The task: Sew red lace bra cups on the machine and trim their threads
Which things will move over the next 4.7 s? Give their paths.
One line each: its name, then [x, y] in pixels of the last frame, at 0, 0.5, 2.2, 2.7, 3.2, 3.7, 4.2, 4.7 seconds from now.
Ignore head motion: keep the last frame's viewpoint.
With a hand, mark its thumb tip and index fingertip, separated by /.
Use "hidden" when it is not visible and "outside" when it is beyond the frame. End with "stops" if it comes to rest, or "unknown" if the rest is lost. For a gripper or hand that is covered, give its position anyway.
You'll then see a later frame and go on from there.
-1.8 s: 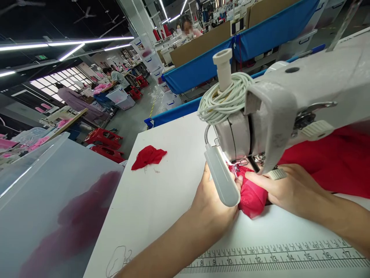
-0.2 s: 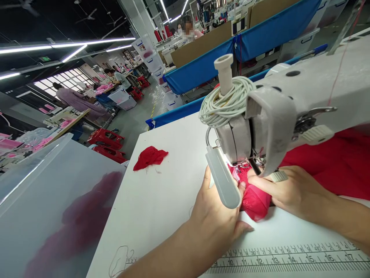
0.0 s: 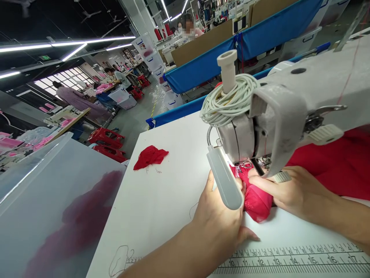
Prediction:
red lace bra cup: [256, 198] [257, 198] [254, 191] [255, 192] [257, 189] [246, 173] [249, 180] [246, 175]
left hand: [271, 242]/[255, 183] [266, 244]/[246, 187] [257, 219]/[241, 198] [259, 223]/[244, 194] [249, 197]/[243, 193] [241, 172]/[238, 176] unknown

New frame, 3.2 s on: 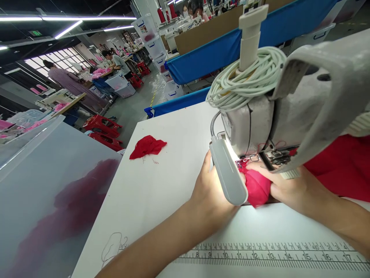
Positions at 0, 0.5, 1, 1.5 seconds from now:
red lace bra cup: [257, 185] [246, 169] [251, 175] [248, 170]
left hand: [248, 193]/[242, 189] [243, 167]/[238, 171] unknown
right hand: [264, 174]/[249, 176] [266, 169]/[262, 177] [274, 167]/[276, 184] [275, 166]/[279, 185]

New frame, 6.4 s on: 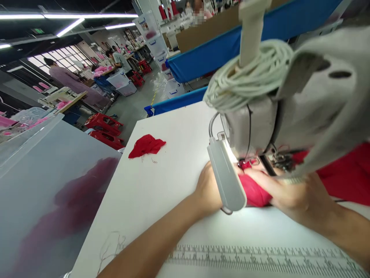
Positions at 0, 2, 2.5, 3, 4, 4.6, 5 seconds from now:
red lace bra cup: [253, 190] [259, 196] [259, 194] [259, 193] [259, 192] stops
left hand: [237, 184]/[240, 184] [272, 241]/[248, 185] [273, 240]/[250, 187] [268, 237]/[252, 179] [266, 229]/[249, 180] [260, 222]/[247, 177] [262, 222]/[247, 177]

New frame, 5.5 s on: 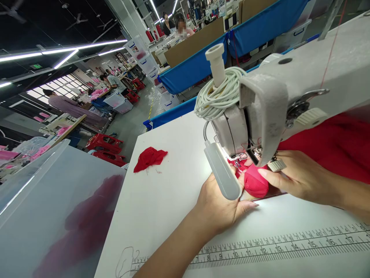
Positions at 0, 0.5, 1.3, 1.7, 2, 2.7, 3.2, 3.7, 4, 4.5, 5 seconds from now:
red lace bra cup: [254, 179] [255, 179] [256, 178] [255, 180] [255, 182] [249, 189] [259, 191] [242, 181] [252, 193] [240, 235] [233, 226]
left hand: [267, 209]/[254, 170] [265, 208]/[251, 174] [262, 207]/[251, 174] [262, 207]/[250, 174] [262, 206]/[251, 172] [230, 200]/[230, 201] [233, 190]/[239, 198] [223, 182]/[228, 179] [226, 202]/[231, 207] [211, 224]/[220, 228] [220, 200]/[218, 212]
right hand: [263, 168]/[278, 175] [260, 157]/[268, 163] [260, 159]/[269, 163] [256, 160]/[270, 168] [250, 165]/[264, 174] [250, 175]/[239, 171] [258, 183]/[272, 191] [247, 170]/[241, 168] [260, 185]/[251, 190] [250, 245]/[241, 223] [258, 253]/[243, 239]

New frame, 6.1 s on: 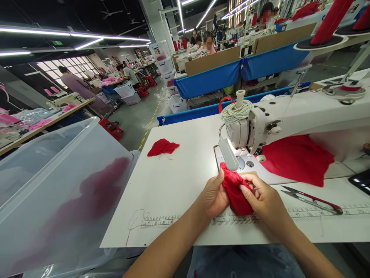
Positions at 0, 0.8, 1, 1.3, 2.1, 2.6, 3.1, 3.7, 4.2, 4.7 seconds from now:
red lace bra cup: [237, 192] [241, 189] [240, 188] [241, 187] [241, 196] [241, 190] [246, 193] [249, 192] [247, 198] [231, 189]
left hand: [229, 170]/[239, 175] [230, 169]/[237, 166] [231, 170]/[239, 168] [231, 169]/[235, 169] [237, 174]/[240, 172] [232, 171]/[236, 172] [234, 172]/[237, 170] [227, 168]/[230, 169] [244, 181]/[248, 181] [223, 167]/[228, 172]
right hand: [243, 183]/[238, 180] [253, 183]/[247, 174] [246, 183]/[246, 182] [249, 182]/[248, 186] [245, 184]/[243, 184] [250, 188]/[250, 190] [253, 185]/[253, 190] [260, 187]/[258, 193] [252, 186]/[250, 193] [239, 197]/[241, 206]

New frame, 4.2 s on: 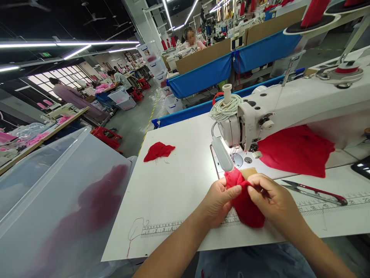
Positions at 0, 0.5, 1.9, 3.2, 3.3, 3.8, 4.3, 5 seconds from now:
red lace bra cup: [246, 199] [229, 190] [233, 189] [231, 187] [230, 187] [231, 187] [251, 194] [250, 194]
left hand: [240, 182]/[245, 180] [219, 167]/[224, 172] [225, 171]/[232, 166] [232, 177]/[229, 171] [233, 178]/[228, 172] [232, 178]/[231, 171] [240, 183]/[230, 174] [237, 181]/[231, 176]
right hand: [250, 186]/[248, 193] [237, 198]/[241, 206] [243, 183]/[240, 181] [240, 181]/[236, 180] [240, 180]/[236, 182] [235, 192]/[230, 179] [255, 195]/[251, 193] [244, 202]/[250, 187]

